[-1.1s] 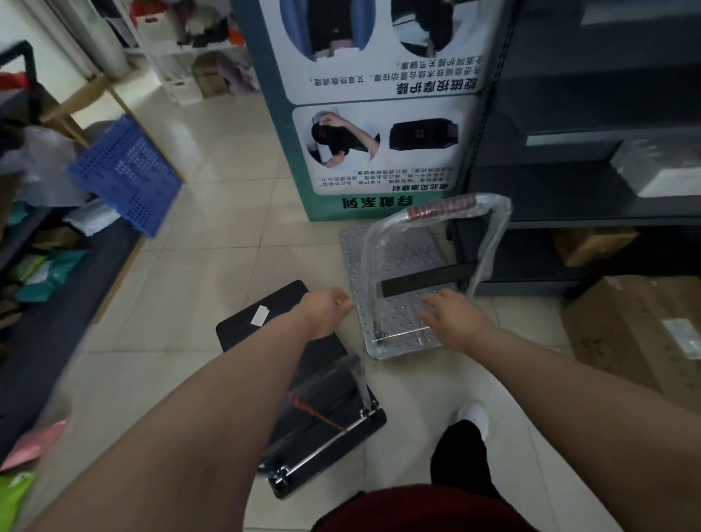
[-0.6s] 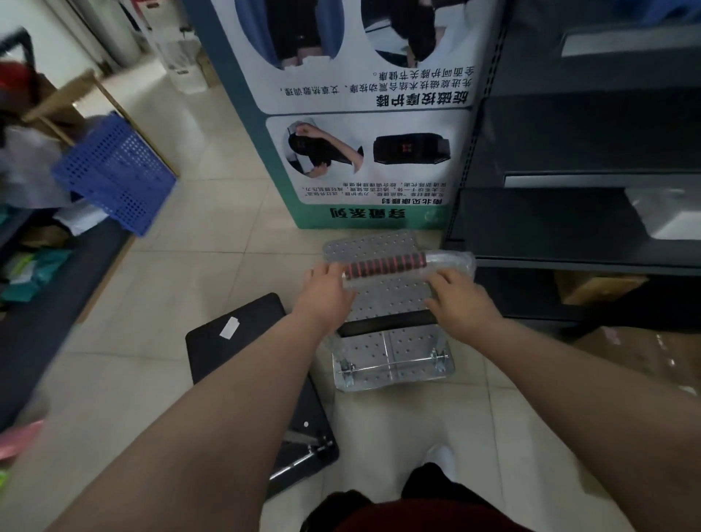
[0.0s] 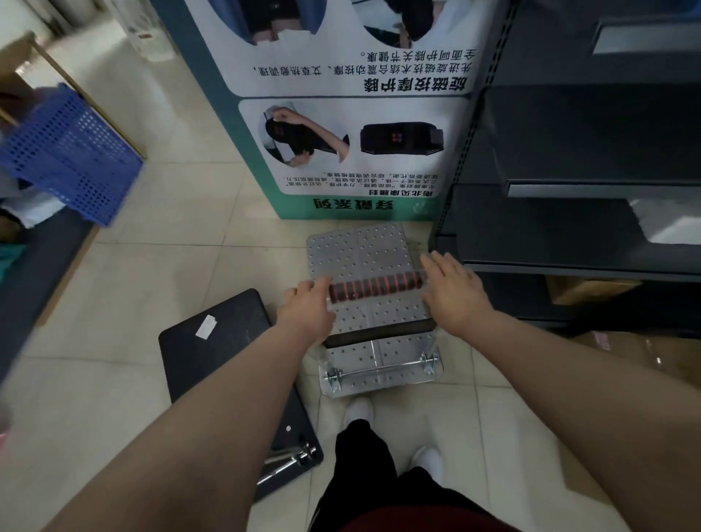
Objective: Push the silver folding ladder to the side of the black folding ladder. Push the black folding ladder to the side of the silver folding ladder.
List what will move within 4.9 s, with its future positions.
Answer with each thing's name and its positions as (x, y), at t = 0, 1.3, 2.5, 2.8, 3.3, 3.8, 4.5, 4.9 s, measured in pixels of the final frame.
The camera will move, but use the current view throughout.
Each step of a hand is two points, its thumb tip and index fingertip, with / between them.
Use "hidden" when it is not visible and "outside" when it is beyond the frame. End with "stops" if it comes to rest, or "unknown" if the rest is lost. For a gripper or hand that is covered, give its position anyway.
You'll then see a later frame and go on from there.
silver folding platform cart: (370, 309) (368, 263) (380, 239) (390, 254) (384, 279) stops
black folding platform cart: (235, 384) (235, 384) (235, 384) (235, 384) (235, 384) (144, 504) (83, 526) (102, 447)
left hand: (329, 312)/(328, 277) (347, 280)/(346, 267) (355, 241)/(356, 230) (358, 254)/(360, 219) (265, 366)/(253, 348) outside/(82, 509) outside (61, 486)/(77, 461)
right hand: (425, 286)/(425, 251) (407, 268)/(412, 263) (417, 240)/(422, 229) (415, 263)/(416, 236) (338, 347)/(339, 331) (168, 494)/(175, 458) (122, 531)/(119, 512) (145, 436)/(141, 422)

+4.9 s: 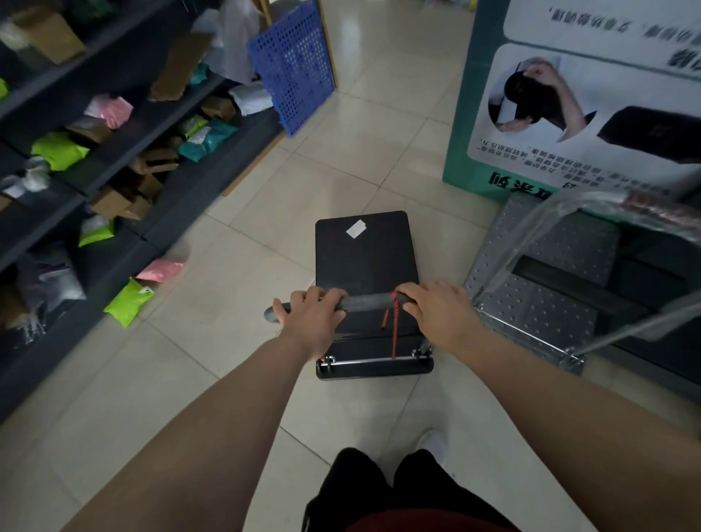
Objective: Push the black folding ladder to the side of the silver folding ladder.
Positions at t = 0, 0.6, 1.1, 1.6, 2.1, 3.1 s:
black folding platform cart: (369, 292) (345, 230) (370, 205) (419, 189) (423, 168) (421, 152)
left hand: (338, 305)/(344, 293) (330, 241)/(337, 233) (351, 210)/(356, 206) (388, 191)/(394, 187) (397, 166)/(403, 165) (406, 153)/(409, 153)
right hand: (407, 299)/(400, 288) (389, 247)/(386, 237) (406, 221)/(404, 212) (444, 206)/(442, 198) (448, 185)/(447, 178) (452, 175)/(456, 163)

